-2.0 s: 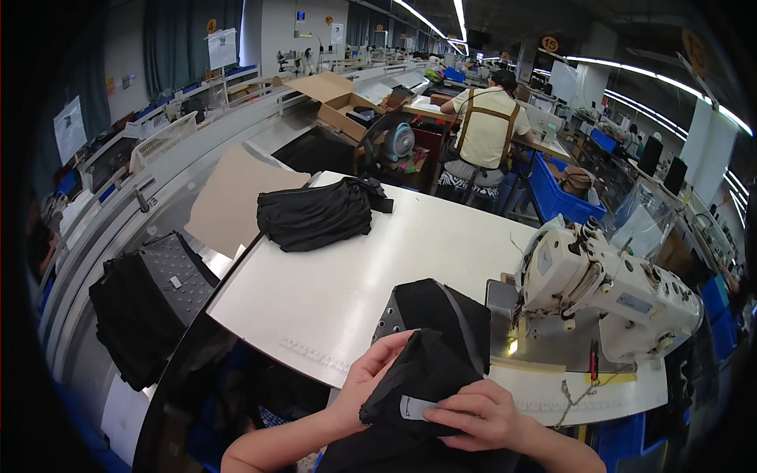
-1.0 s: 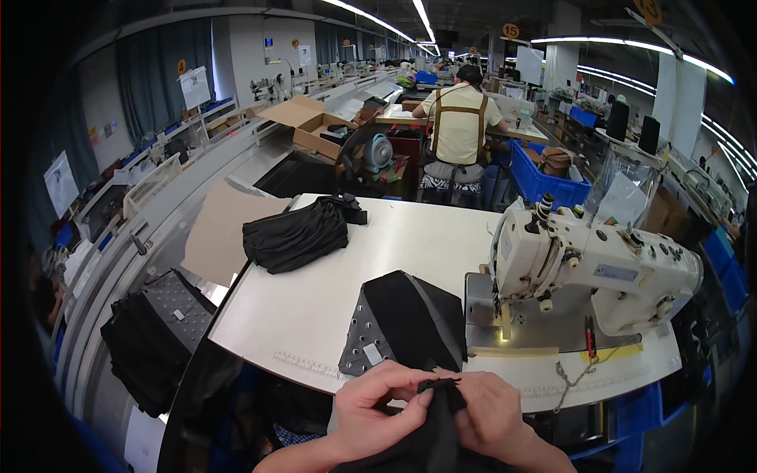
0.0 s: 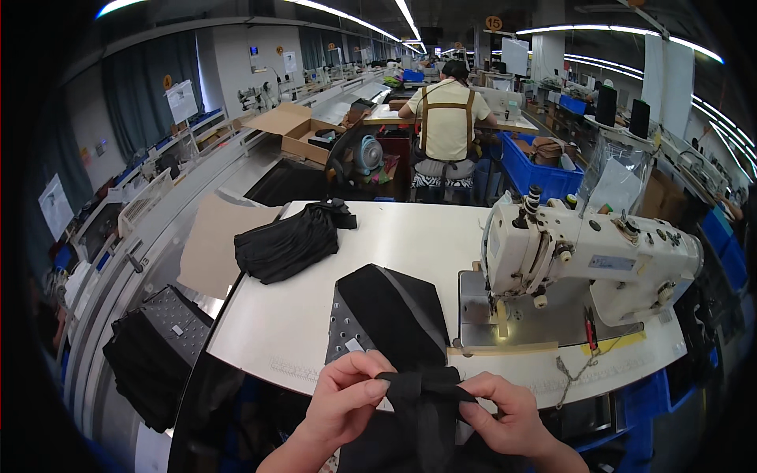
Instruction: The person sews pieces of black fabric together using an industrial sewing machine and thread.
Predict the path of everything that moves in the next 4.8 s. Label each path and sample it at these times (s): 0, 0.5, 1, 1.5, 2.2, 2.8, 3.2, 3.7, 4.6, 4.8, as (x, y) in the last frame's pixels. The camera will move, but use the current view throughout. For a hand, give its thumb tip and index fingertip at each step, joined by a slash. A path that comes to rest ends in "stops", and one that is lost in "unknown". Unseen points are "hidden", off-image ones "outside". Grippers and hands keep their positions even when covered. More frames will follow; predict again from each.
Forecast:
black fabric piece with reflective stripe: (423, 408) (458, 416) (453, 410) (443, 421) (436, 423) (408, 417) (417, 421) (363, 440) (403, 320) (410, 316)
black and gray dotted fabric panel: (388, 317) (388, 317) (388, 317) (388, 317) (388, 317) (379, 336) (403, 351) (458, 435) (443, 277) (453, 276)
left hand: (378, 381)/(381, 376) (405, 399)/(410, 392) (463, 420)/(458, 396) (429, 425)/(437, 403) (426, 437)/(428, 424) (395, 394)/(395, 378) (418, 376)/(419, 359) (374, 399)/(357, 389) (463, 347)/(474, 334) (472, 346)/(479, 334)
right hand: (466, 404)/(453, 390) (494, 387)/(480, 379) (465, 405)/(470, 387) (478, 407)/(466, 383) (459, 409)/(452, 416) (380, 301)/(388, 295) (424, 357)/(417, 349) (398, 379)/(388, 379) (482, 326)/(468, 329) (495, 323)/(484, 334)

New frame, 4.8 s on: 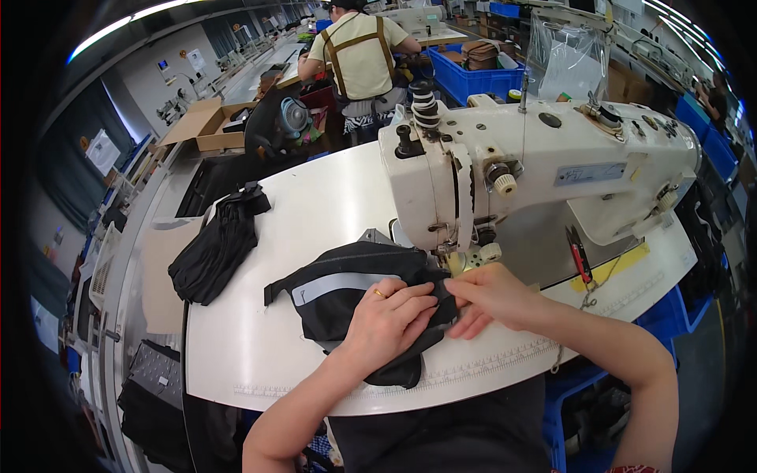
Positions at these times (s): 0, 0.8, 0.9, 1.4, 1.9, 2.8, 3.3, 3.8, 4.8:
black fabric piece with reflective stripe: (343, 298) (345, 296) (347, 295) (349, 294) (344, 304) (346, 278) (345, 277) (344, 269) (390, 349)
black and gray dotted fabric panel: (374, 238) (366, 233) (367, 232) (367, 231) (356, 241) (367, 217) (366, 216) (364, 210) (379, 290)
left hand: (429, 312)/(431, 298) (417, 309)/(433, 292) (417, 311)/(434, 292) (419, 313)/(437, 289) (425, 305)/(440, 286) (421, 292)/(440, 273) (435, 286)/(438, 273) (432, 274)/(434, 263) (375, 312)/(389, 326)
right hand: (450, 279)/(441, 293) (468, 330)/(452, 314) (468, 331)/(452, 313) (467, 331)/(452, 314) (460, 326)/(456, 302) (458, 307)/(453, 289) (469, 302)/(458, 284) (462, 292)/(453, 279) (410, 399)/(420, 303)

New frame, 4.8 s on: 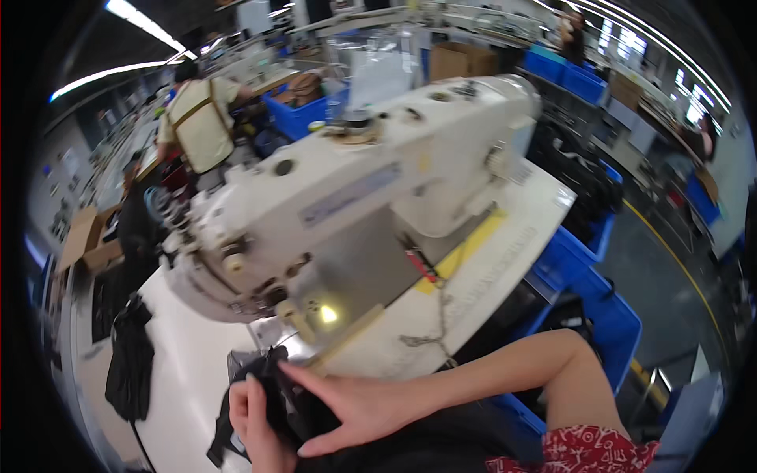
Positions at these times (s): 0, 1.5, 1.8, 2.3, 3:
black and gray dotted fabric panel: hidden hidden outside (133, 458) (215, 433)
right hand: (312, 445)/(286, 359) (447, 406)/(430, 399) (423, 422)/(410, 415) (272, 471)/(248, 435) (223, 452)/(247, 462)

